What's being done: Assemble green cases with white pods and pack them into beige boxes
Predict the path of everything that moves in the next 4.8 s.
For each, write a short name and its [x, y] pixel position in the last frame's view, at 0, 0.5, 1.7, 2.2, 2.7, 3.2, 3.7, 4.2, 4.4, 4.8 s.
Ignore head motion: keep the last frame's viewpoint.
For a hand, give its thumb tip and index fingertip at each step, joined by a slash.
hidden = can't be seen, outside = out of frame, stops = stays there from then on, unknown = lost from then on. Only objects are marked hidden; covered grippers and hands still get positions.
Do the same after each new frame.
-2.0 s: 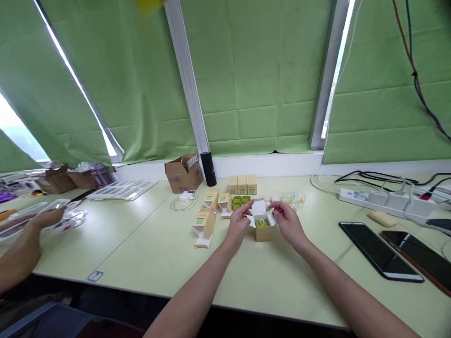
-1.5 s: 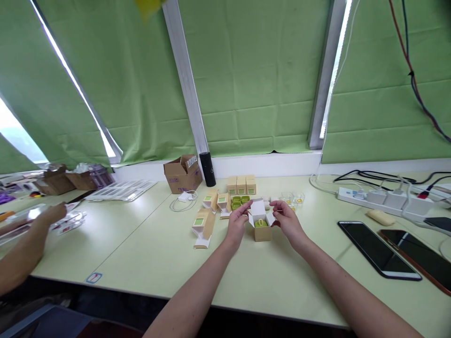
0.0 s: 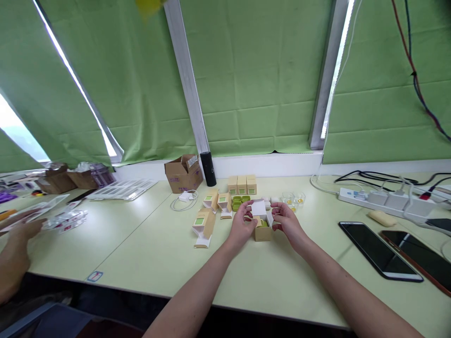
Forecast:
left hand: [259, 221]/[254, 203] [260, 221]/[254, 203] [259, 221]/[252, 208] [258, 221]/[256, 216] [256, 221]/[256, 217] [254, 223]/[254, 223] [254, 227]/[256, 226] [254, 229]/[256, 228] [255, 225]/[255, 225] [257, 220]/[251, 220]
right hand: [273, 218]/[271, 208] [266, 217]/[269, 209] [264, 219]/[268, 211] [267, 221]/[267, 213] [267, 220]/[269, 218] [268, 222]/[269, 220] [267, 224]/[269, 223] [266, 223]/[269, 224] [265, 218]/[270, 220] [266, 220]/[271, 218]

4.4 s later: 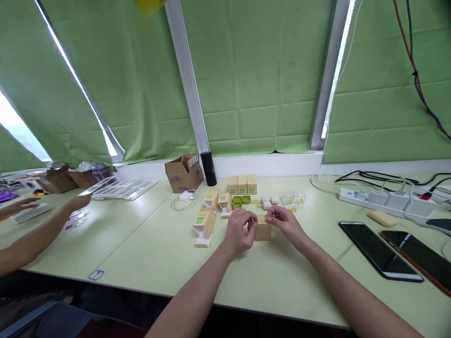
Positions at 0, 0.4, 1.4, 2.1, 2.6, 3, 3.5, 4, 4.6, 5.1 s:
beige cardboard box: [263, 229] [262, 228] [262, 228] [261, 225] [261, 223] [261, 222] [261, 222] [261, 221] [264, 221] [265, 182]
left hand: [255, 225]/[256, 225] [258, 220]/[252, 220] [254, 218]/[254, 211] [249, 217]/[251, 217] [252, 225]/[255, 215] [253, 224]/[253, 217] [249, 228]/[252, 222] [250, 220]/[251, 210] [261, 228]/[269, 212] [263, 186]/[269, 176]
right hand: [265, 218]/[270, 220] [266, 220]/[271, 218] [270, 230]/[271, 215] [267, 217]/[272, 212] [268, 220]/[270, 212] [270, 224]/[269, 213] [269, 218]/[270, 213] [276, 221]/[274, 215] [280, 226]/[272, 217] [278, 226]/[271, 220]

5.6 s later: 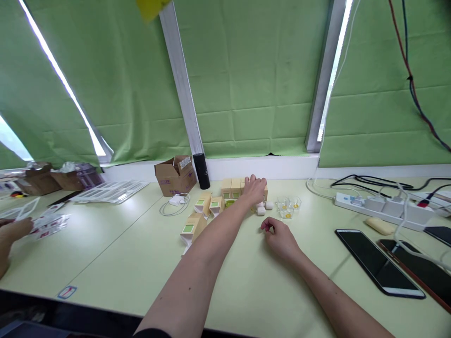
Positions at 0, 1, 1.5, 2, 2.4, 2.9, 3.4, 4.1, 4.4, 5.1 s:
green plastic case: [230, 212] [230, 212] [230, 212] [230, 212] [230, 212] [230, 212] [230, 208] [230, 211] [241, 221] [241, 218]
left hand: [259, 194]/[265, 187] [270, 203]/[266, 193] [274, 202]/[268, 193] unknown
right hand: [271, 236]/[263, 230] [271, 237]/[262, 233] [271, 238]/[261, 233] [271, 238]/[261, 234] [270, 238]/[260, 234] [270, 238]/[261, 235] [265, 238]/[259, 239] [261, 237]/[260, 233] [261, 236]/[261, 231] [262, 236]/[260, 227]

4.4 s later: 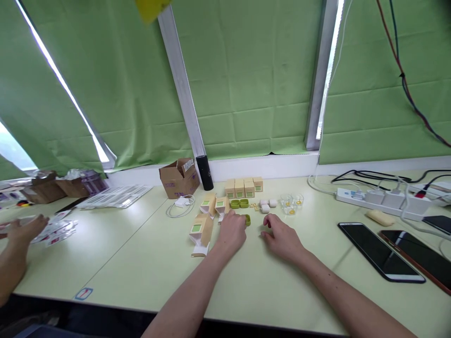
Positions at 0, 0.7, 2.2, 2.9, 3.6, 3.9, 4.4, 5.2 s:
green plastic case: [246, 220] [246, 217] [258, 215] [256, 212] [257, 217] [259, 214] [262, 215] [250, 206]
left hand: [243, 225]/[246, 228] [245, 226]/[246, 219] [254, 223]/[253, 209] [250, 211]/[249, 208] [251, 210]/[251, 218] [254, 216]/[254, 217] [257, 220]/[253, 208] [252, 214]/[247, 200]
right hand: [267, 232]/[267, 227] [268, 232]/[265, 224] [265, 222]/[264, 212] [264, 224]/[260, 209] [262, 224]/[259, 210] [262, 220]/[263, 210] [264, 216]/[262, 212] [265, 217]/[263, 217]

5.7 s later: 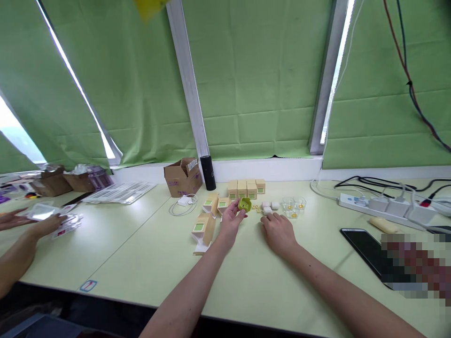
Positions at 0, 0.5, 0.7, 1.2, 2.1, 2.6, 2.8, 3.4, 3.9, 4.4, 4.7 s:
green plastic case: [245, 205] [245, 206] [245, 205] [247, 205] [250, 209] [251, 210] [252, 211] [254, 214] [257, 216] [259, 217] [260, 219]
left hand: [246, 210]/[242, 199] [247, 211]/[242, 201] [247, 211]/[243, 200] [249, 213]/[243, 201] [254, 218]/[246, 205] [254, 219]/[247, 206] [255, 220]/[248, 206] [257, 223]/[250, 208] [260, 225]/[253, 209] [262, 227]/[256, 210] [264, 230]/[258, 212]
right hand: [268, 225]/[265, 225] [262, 212]/[260, 215] [262, 211]/[259, 213] [267, 225]/[262, 228] [271, 217]/[276, 214] [270, 211]/[270, 209] [271, 208]/[271, 209] [269, 213]/[270, 211] [265, 216]/[265, 213] [267, 218]/[264, 216] [268, 219]/[264, 217]

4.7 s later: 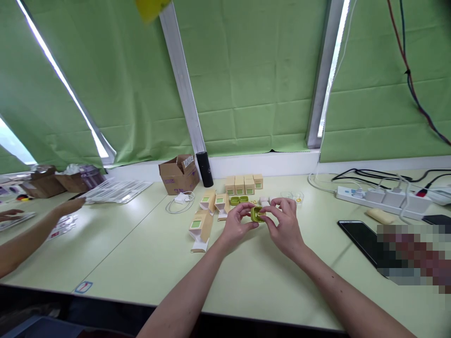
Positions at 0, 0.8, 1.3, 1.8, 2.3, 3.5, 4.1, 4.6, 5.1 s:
left hand: [260, 225]/[254, 208] [262, 227]/[256, 209] [262, 228]/[257, 210] [261, 229]/[257, 210] [256, 221]/[252, 205] [255, 214]/[253, 216] stops
right hand: [265, 214]/[260, 212] [266, 215]/[259, 215] [265, 215]/[260, 217] [263, 216]/[259, 217] [266, 219]/[259, 205] [265, 222]/[256, 209] stops

